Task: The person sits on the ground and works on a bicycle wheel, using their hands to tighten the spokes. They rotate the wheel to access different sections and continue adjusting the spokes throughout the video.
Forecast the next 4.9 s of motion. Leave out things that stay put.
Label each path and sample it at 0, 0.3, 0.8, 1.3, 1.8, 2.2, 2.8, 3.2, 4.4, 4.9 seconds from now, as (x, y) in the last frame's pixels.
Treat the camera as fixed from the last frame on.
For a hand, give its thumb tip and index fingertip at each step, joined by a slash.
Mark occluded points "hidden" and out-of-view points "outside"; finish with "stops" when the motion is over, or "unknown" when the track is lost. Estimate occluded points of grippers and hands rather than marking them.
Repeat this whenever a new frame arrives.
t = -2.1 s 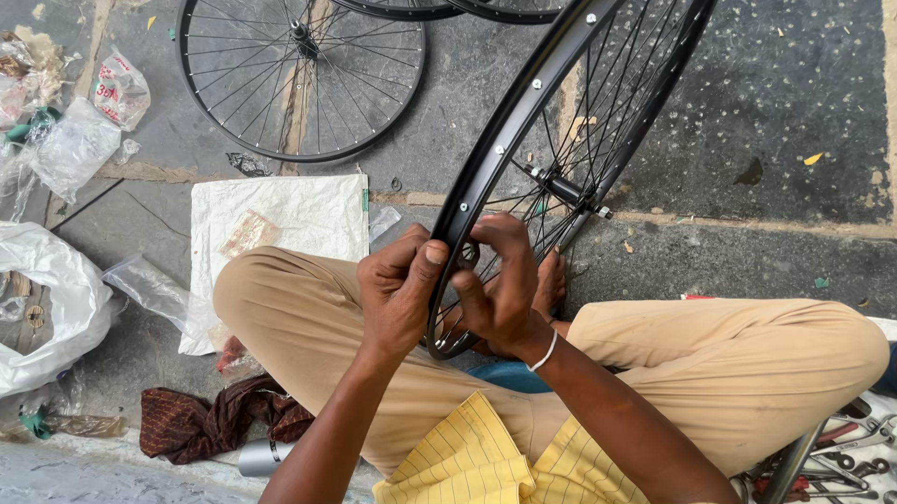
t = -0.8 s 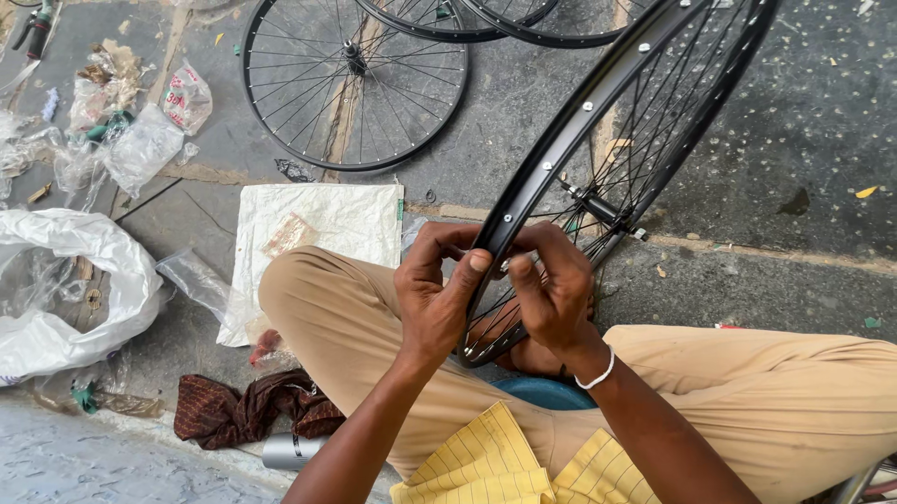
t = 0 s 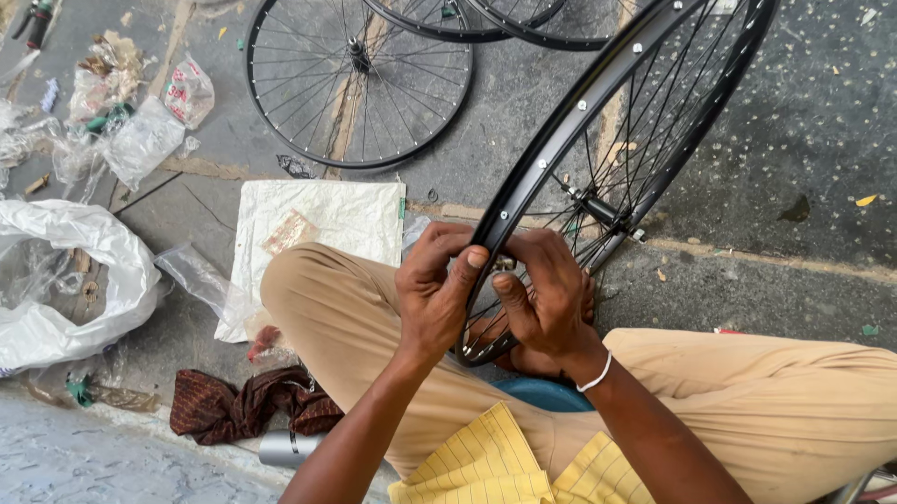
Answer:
small round metal spoke wrench: (505, 263) (514, 257) (522, 230) (471, 248) (478, 246) (477, 252) (483, 261) (485, 261) (534, 243) (470, 267)
left hand: (483, 255)/(485, 242) (486, 257)/(485, 282) (470, 220)/(448, 257) (441, 247)/(439, 218) (440, 243)/(443, 270) (444, 243)/(447, 260) (449, 251)/(457, 273) (458, 247)/(460, 263) (459, 228)/(437, 272) (444, 258)/(451, 252)
right hand: (494, 279)/(500, 244) (522, 256)/(540, 229) (513, 247)/(534, 218) (460, 276)/(480, 261) (467, 273)/(492, 237) (487, 235)/(492, 228) (474, 271)/(481, 244) (477, 266)/(496, 240) (514, 256)/(547, 238) (458, 286)/(472, 241)

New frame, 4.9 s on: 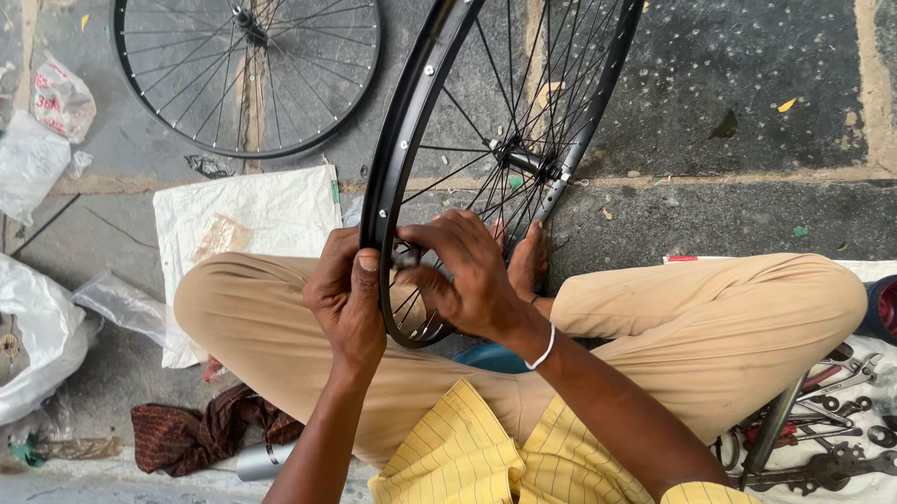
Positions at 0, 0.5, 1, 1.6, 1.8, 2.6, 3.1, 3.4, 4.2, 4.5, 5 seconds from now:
small round metal spoke wrench: (406, 256) (407, 257) (415, 256) (407, 252) (409, 253) (411, 255) (434, 229) (404, 233) (401, 242) (406, 240) (411, 237)
left hand: (372, 253)/(383, 244) (363, 252)/(389, 265) (375, 254)/(395, 272) (369, 244)/(387, 267) (365, 249)/(378, 246) (369, 254)/(392, 259) (358, 207)/(378, 241) (362, 235)/(367, 251) (357, 239)/(385, 259) (370, 233)/(387, 253) (368, 240)/(397, 256)
right hand: (397, 278)/(403, 228) (409, 266)/(408, 232) (407, 271)/(420, 227) (412, 230)/(420, 222) (398, 276)/(423, 242) (407, 291)/(423, 237) (429, 248)/(440, 223) (396, 262)/(414, 210) (394, 249)/(396, 220) (395, 264)/(421, 224) (405, 252)/(417, 216)

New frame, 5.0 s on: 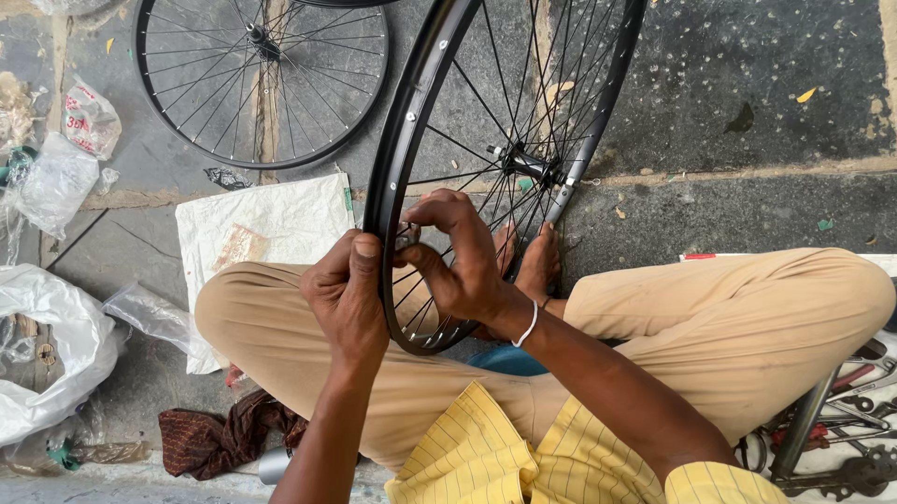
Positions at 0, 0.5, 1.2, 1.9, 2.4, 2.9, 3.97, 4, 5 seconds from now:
black spoked bicycle wheel: (527, 164) (530, 166) (517, 170) (528, 164) (520, 166) (519, 168) (470, 182) (471, 180) (488, 175)
small round metal spoke wrench: (406, 237) (409, 241) (442, 214) (414, 263) (407, 265) (409, 260) (476, 209) (472, 200) (471, 236)
left hand: (364, 240)/(394, 255) (371, 234)/(388, 254) (362, 190)/(385, 232) (382, 259)/(392, 267) (368, 269)/(401, 270) (365, 264)/(390, 270) (400, 186)/(409, 217) (399, 187)/(409, 217) (427, 245)/(446, 258)
right hand: (401, 252)/(412, 216) (404, 224)/(415, 206) (426, 235)/(444, 203) (410, 234)/(409, 234) (403, 269)/(404, 246) (403, 279)/(410, 230) (463, 224)/(482, 195) (469, 219)/(492, 188) (457, 246)/(474, 209)

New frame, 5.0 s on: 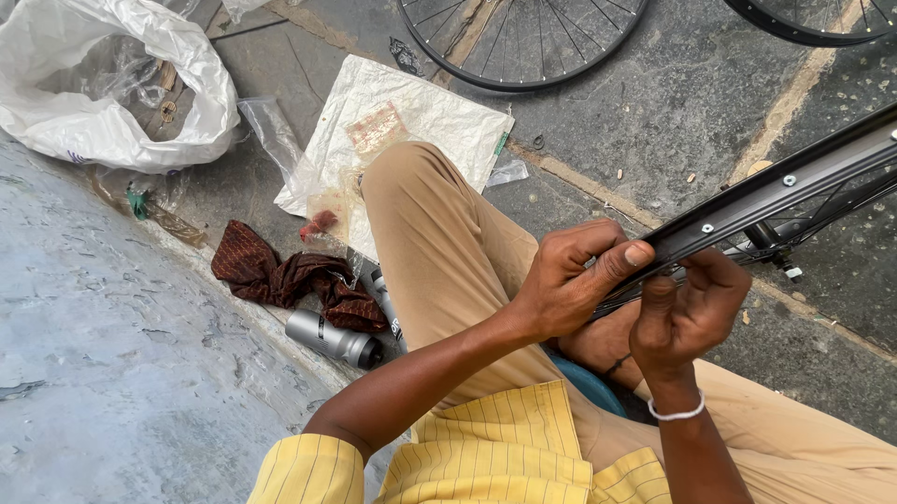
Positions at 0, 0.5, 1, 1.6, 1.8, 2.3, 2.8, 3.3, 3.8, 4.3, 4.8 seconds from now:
black spoked bicycle wheel: (760, 234) (751, 233) (748, 237) (748, 225) (747, 233) (782, 230) (789, 246) (784, 242) (796, 247) (788, 242) (791, 217)
small round metal spoke wrench: (676, 273) (671, 267) (665, 267) (659, 266) (665, 270) (634, 261) (647, 263) (647, 267) (626, 263) (647, 280) (669, 298)
left hand: (644, 256)/(633, 275) (651, 252)/(625, 268) (642, 258)/(619, 248) (647, 246)/(626, 243) (648, 255)/(633, 246) (603, 242)/(586, 256) (593, 237)/(576, 265) (589, 240)/(584, 264) (588, 215)/(576, 236) (597, 219)/(567, 248) (601, 204)/(614, 178)
right hand: (659, 273)/(692, 250) (656, 266)/(696, 244) (664, 264)/(656, 238) (644, 268)/(677, 255) (640, 282)/(672, 254) (640, 259)/(663, 243) (607, 283)/(646, 250) (626, 271)/(651, 244) (605, 258)/(614, 239) (621, 259)/(626, 250) (759, 283)/(743, 278)

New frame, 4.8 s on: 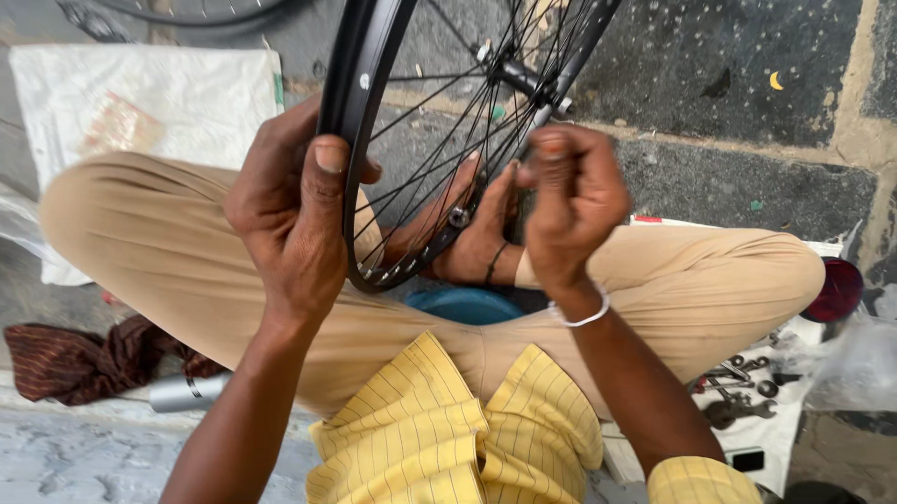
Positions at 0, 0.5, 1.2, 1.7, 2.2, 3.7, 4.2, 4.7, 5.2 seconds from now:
black spoked bicycle wheel: (519, 80) (510, 94) (534, 96) (547, 104) (544, 104) (548, 105) (546, 106) (555, 103) (558, 102)
small round metal spoke wrench: (458, 217) (467, 222) (477, 187) (450, 176) (448, 180) (436, 192) (417, 159) (425, 171) (422, 190)
left hand: (329, 157)/(341, 117) (365, 166)/(386, 142) (365, 180)/(388, 159) (367, 180)/(388, 161) (367, 182)/(388, 163) (359, 176)/(384, 162) (360, 170)/(354, 143) (368, 180)/(365, 156) (375, 193)/(392, 205)
right hand: (551, 149)/(541, 149) (479, 236)/(475, 216) (492, 197)/(478, 165) (458, 184)/(444, 153) (458, 186)/(440, 157) (407, 221)/(442, 158) (394, 191)/(412, 132) (399, 205)/(423, 150) (417, 179)/(420, 164)

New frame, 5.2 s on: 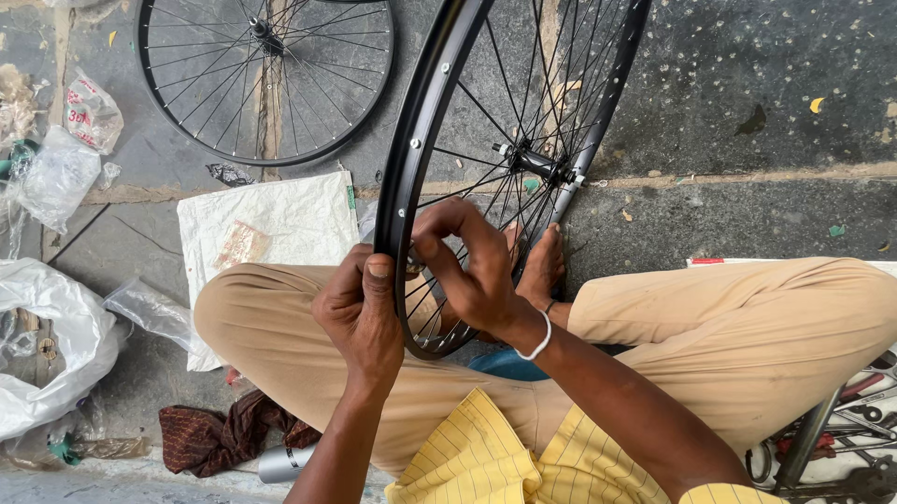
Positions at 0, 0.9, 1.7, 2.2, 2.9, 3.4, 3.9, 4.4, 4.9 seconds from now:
black spoked bicycle wheel: (537, 162) (535, 166) (530, 163) (531, 167) (534, 167) (524, 169) (535, 171) (529, 174) (494, 176)
small round metal spoke wrench: (416, 256) (418, 250) (413, 241) (416, 248) (414, 247) (433, 219) (412, 246) (482, 221) (457, 225)
left hand: (381, 262)/(404, 268) (381, 254)/(402, 270) (374, 243)/(385, 267) (376, 249)/(398, 263) (375, 253)/(400, 253) (355, 198)/(380, 238) (373, 245)/(373, 233) (433, 217)/(439, 237) (425, 217)/(432, 244)
right hand: (420, 245)/(423, 231) (418, 276)/(422, 226) (414, 264)/(432, 217) (411, 273)/(424, 219) (412, 278)/(420, 226) (423, 242)/(432, 216) (404, 269)/(414, 226) (468, 224)/(489, 192) (449, 230)/(472, 189)

